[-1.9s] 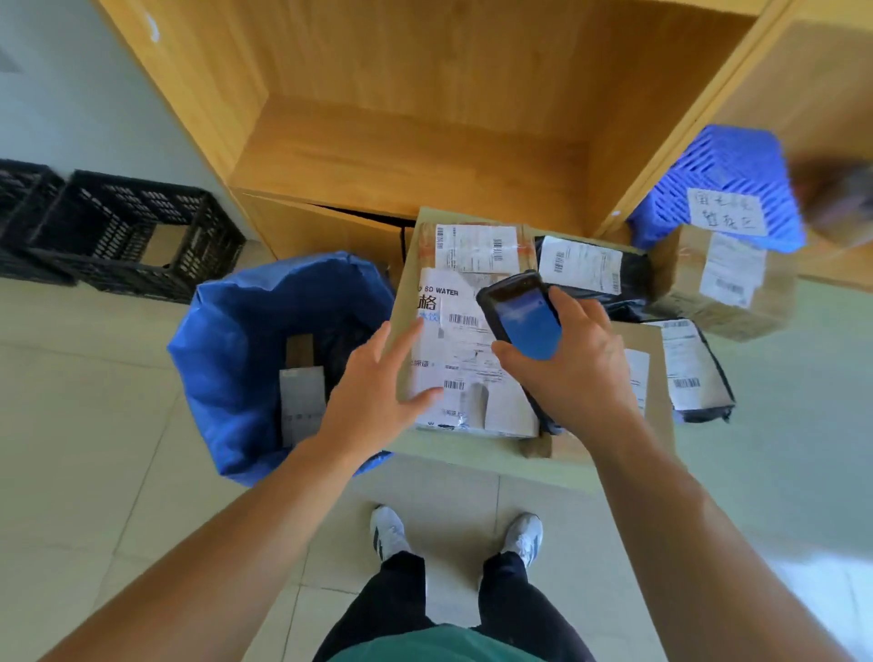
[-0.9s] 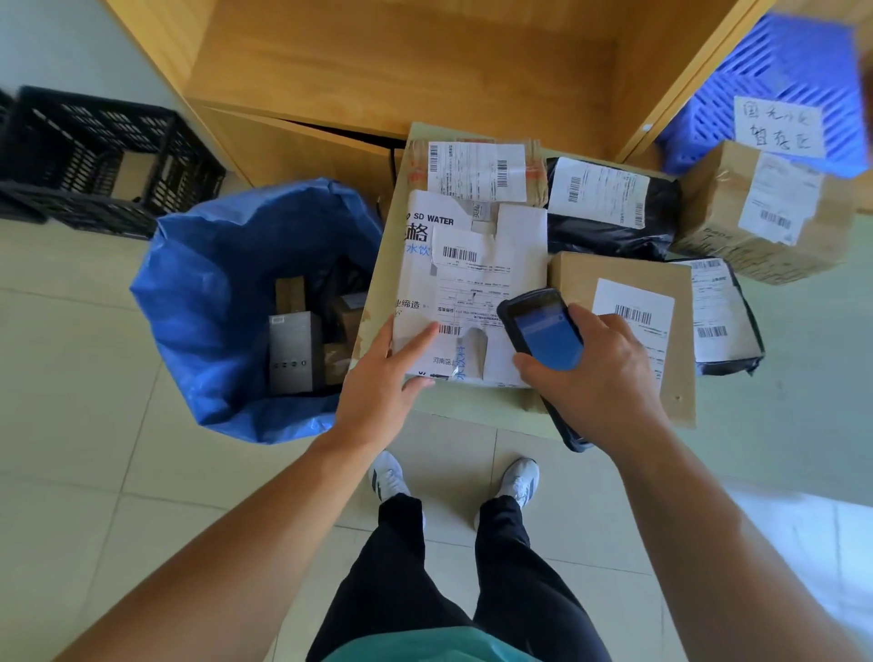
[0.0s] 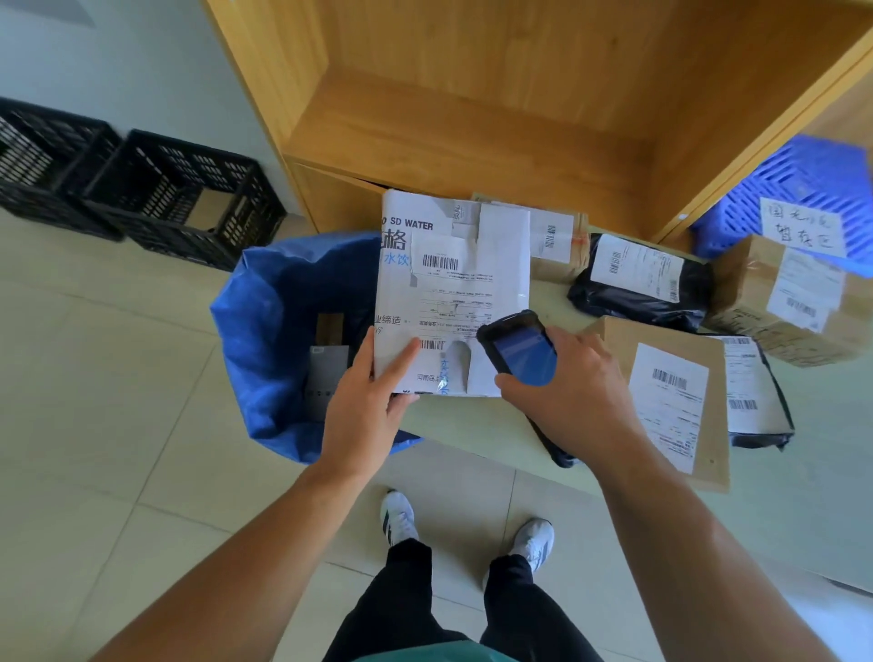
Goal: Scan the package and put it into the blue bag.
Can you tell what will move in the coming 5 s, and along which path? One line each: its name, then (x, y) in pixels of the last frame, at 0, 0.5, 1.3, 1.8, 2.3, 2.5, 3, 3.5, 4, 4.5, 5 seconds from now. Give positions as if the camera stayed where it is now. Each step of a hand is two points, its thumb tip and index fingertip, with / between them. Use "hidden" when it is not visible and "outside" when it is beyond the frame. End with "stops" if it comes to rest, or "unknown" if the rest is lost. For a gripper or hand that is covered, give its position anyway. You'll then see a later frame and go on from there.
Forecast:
black handheld scanner: (531, 371) (416, 355) (411, 327) (542, 352) (727, 430) (754, 451) (780, 478) (805, 461) outside outside outside
white printed box: (452, 295) (368, 325) (341, 363) (334, 354) stops
plain brown cardboard box: (662, 403) (662, 403) (662, 403) (662, 403) (662, 403) (662, 403) (662, 395) (667, 381) (725, 213) (700, 120) (686, 140)
left hand: (407, 393)/(413, 339) (311, 407)/(306, 351) (306, 388)/(288, 333) (422, 379)/(407, 309) (616, 432)/(606, 353) (657, 475)/(656, 383) (643, 470)/(657, 403) (646, 436)/(646, 382) (643, 320)/(673, 254) (599, 259)/(627, 178) (626, 271)/(639, 196)
right hand: (502, 371)/(540, 339) (387, 360)/(423, 330) (374, 326)/(421, 280) (509, 350)/(551, 312) (704, 423)/(738, 393) (730, 445)/(762, 425) (754, 465)/(801, 441) (778, 449)/(831, 413) (868, 381)/outside (857, 342)/outside outside

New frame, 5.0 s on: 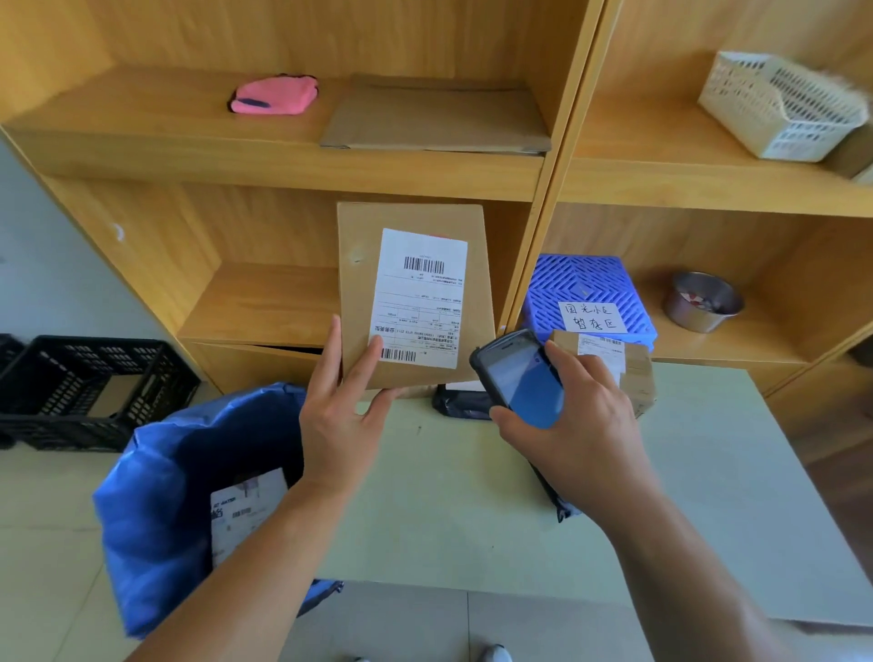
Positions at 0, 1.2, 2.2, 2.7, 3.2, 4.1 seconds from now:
black handheld scanner: (532, 407) (252, 413) (354, 412) (585, 440) (671, 453) (693, 453)
plain brown cardboard box: (416, 296) (232, 485) (295, 445) stops
brown box with overlapping labels: (611, 369) (611, 369) (611, 369) (611, 369) (611, 369) (589, 375)
left hand: (390, 387)/(373, 340) (215, 521)/(190, 497) (288, 411)/(254, 373) (505, 417)/(484, 364) (587, 400)/(590, 356) (585, 401)/(584, 363)
right hand: (493, 408)/(545, 336) (226, 415)/(248, 390) (326, 411)/(360, 375) (561, 427)/(598, 406) (652, 439)/(684, 425) (675, 440)/(698, 421)

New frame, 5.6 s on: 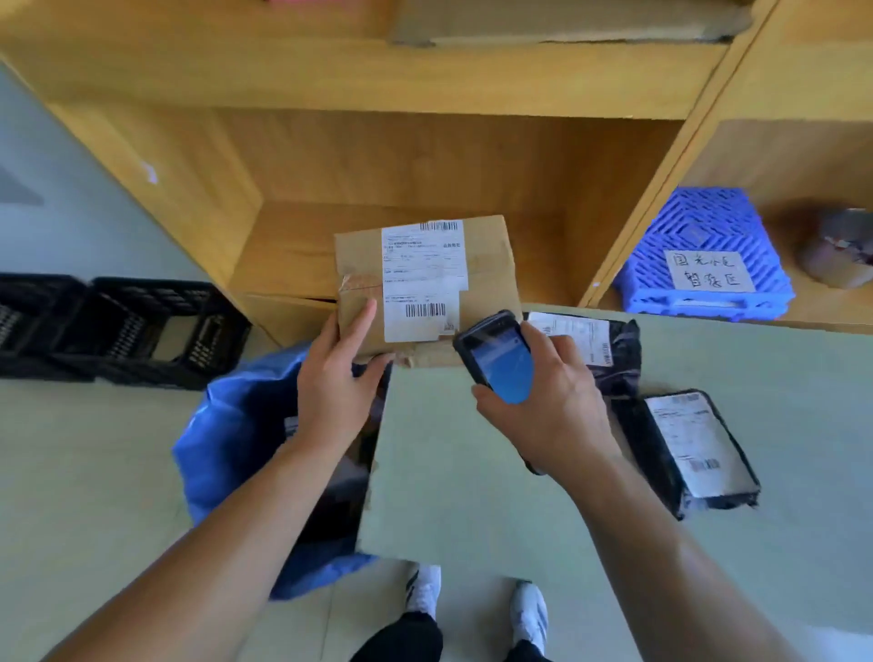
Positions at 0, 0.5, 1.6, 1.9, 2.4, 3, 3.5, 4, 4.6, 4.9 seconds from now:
black handheld scanner: (507, 379) (324, 400) (385, 402) (482, 400) (712, 448) (816, 509) (823, 498) (805, 414) (697, 367) (602, 361)
brown box with overlapping labels: (427, 288) (269, 393) (328, 505) stops
black plastic parcel: (689, 450) (689, 450) (689, 450) (689, 450) (689, 450) (689, 450) (692, 468) (702, 349) (609, 245) (500, 255)
left hand: (385, 360)/(368, 301) (220, 468)/(189, 421) (291, 451)/(274, 412) (382, 407)/(360, 355) (600, 408)/(576, 347) (705, 478)/(677, 405) (660, 437)/(651, 430) (663, 322)/(655, 318) (553, 220)/(545, 219) (445, 228)/(434, 228)
right hand: (477, 385)/(522, 319) (291, 414)/(330, 346) (351, 410)/(394, 346) (451, 403)/(496, 345) (685, 442)/(733, 395) (787, 496)/(834, 468) (796, 489)/(840, 459) (779, 421)/(816, 368) (674, 389)/(706, 319) (579, 379)/(613, 308)

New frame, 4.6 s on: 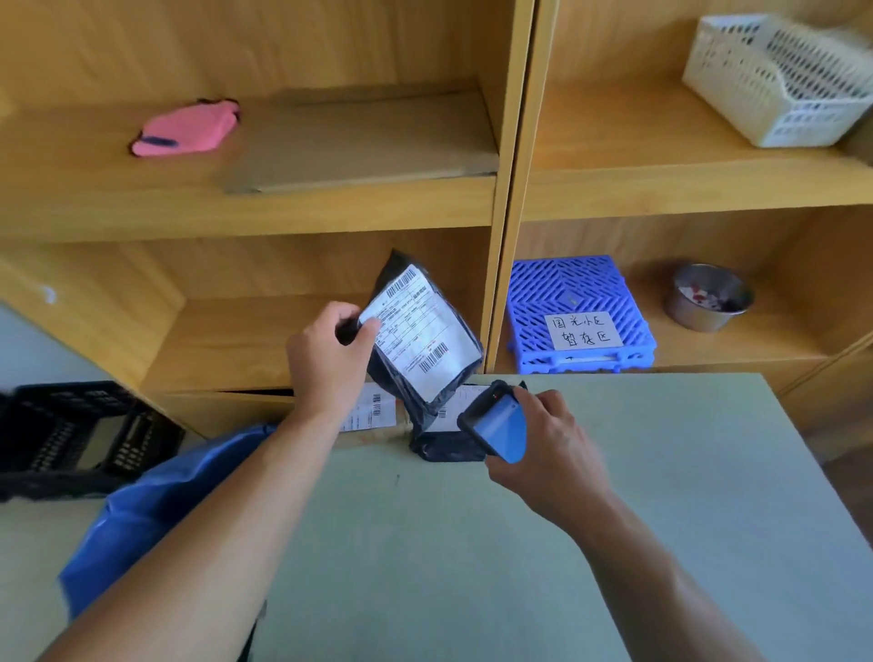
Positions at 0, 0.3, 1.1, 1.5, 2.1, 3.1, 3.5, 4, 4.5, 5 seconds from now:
black handheld scanner: (507, 435) (426, 440) (194, 500) (220, 488) (400, 451) (541, 414) (532, 415) (503, 442) (443, 478) (367, 495)
black plastic parcel: (419, 337) (352, 353) (216, 519) (265, 582) stops
black plastic parcel: (450, 424) (450, 424) (450, 424) (450, 424) (450, 424) (450, 424) (469, 434) (455, 404) (364, 447) (299, 469)
left hand: (370, 320)/(366, 319) (278, 335)/(272, 336) (91, 540)/(83, 539) (144, 524)/(128, 510) (346, 440)/(333, 406) (447, 429)/(454, 367) (449, 406)/(453, 407) (438, 378)/(451, 378) (371, 396)/(390, 399) (287, 420)/(309, 416)
right hand: (487, 458)/(515, 390) (404, 459)/(436, 388) (164, 521)/(205, 437) (190, 503)/(230, 425) (377, 459)/(415, 400) (523, 419)/(552, 377) (515, 422)/(544, 377) (489, 461)/(507, 402) (432, 515)/(438, 436) (358, 535)/(362, 445)

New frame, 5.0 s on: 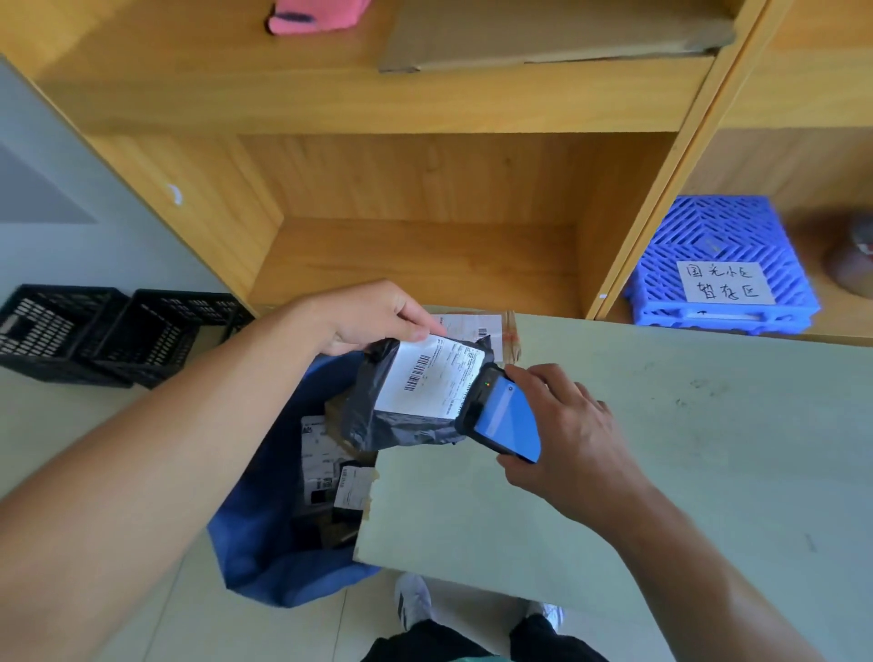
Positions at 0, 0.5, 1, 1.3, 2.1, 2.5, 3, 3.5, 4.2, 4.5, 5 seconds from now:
black handheld scanner: (513, 424) (417, 426) (319, 440) (307, 451) (320, 457) (411, 432) (511, 378) (554, 360) (460, 262) (385, 289) (323, 307)
black plastic parcel: (419, 390) (357, 401) (285, 435) (284, 457) (300, 517) stops
small box with orange tape: (475, 334) (475, 334) (475, 334) (475, 334) (475, 334) (475, 334) (475, 334) (471, 344) (377, 194) (318, 214) (284, 260)
left hand: (423, 338)/(446, 336) (325, 360)/(341, 357) (226, 402)/(244, 393) (208, 434)/(207, 426) (238, 426)/(234, 405) (359, 388)/(351, 332) (457, 369)/(461, 305) (457, 367)/(456, 297) (298, 235)/(297, 80) (202, 254)/(208, 97) (149, 305)/(144, 164)
right hand: (503, 463)/(508, 373) (404, 465)/(420, 376) (305, 472)/(320, 387) (294, 483)/(310, 399) (306, 486)/(320, 403) (397, 463)/(417, 384) (500, 404)/(523, 339) (538, 387)/(564, 320) (440, 310)/(466, 192) (374, 342)/(387, 226) (315, 355)/(329, 248)

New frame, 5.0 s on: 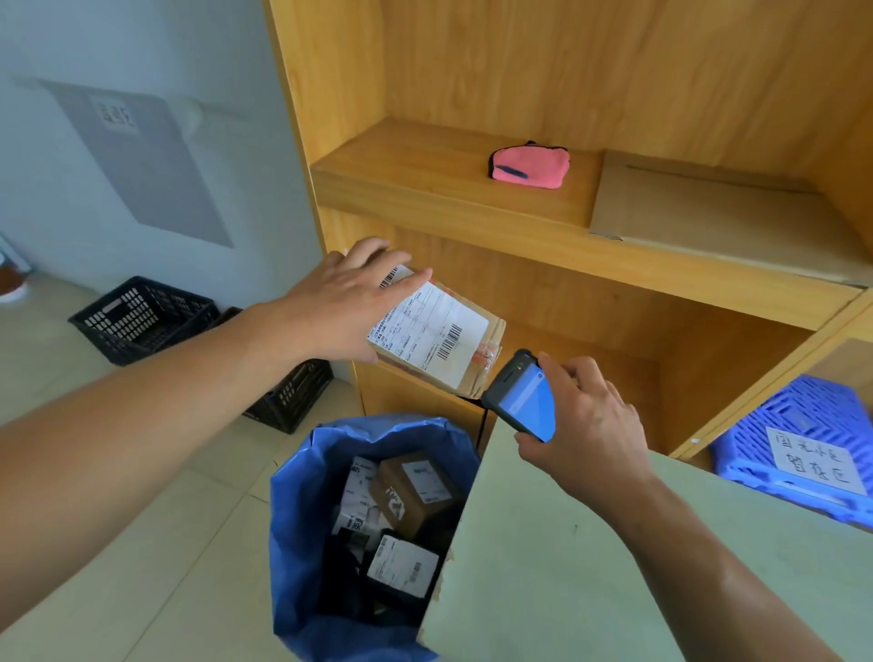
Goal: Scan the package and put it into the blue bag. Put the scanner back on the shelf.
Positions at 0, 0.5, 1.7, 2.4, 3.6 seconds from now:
black handheld scanner: (529, 403) (481, 427) (445, 463) (758, 420) outside
small box with orange tape: (432, 336) (405, 386) (381, 537) (381, 537) hidden
left hand: (377, 359)/(422, 262) (353, 430)/(376, 328) (355, 473)/(361, 406) (652, 397)/(653, 321) outside
right hand: (514, 440)/(544, 358) (464, 461)/(498, 371) (428, 490)/(456, 413) (728, 431)/(791, 354) outside

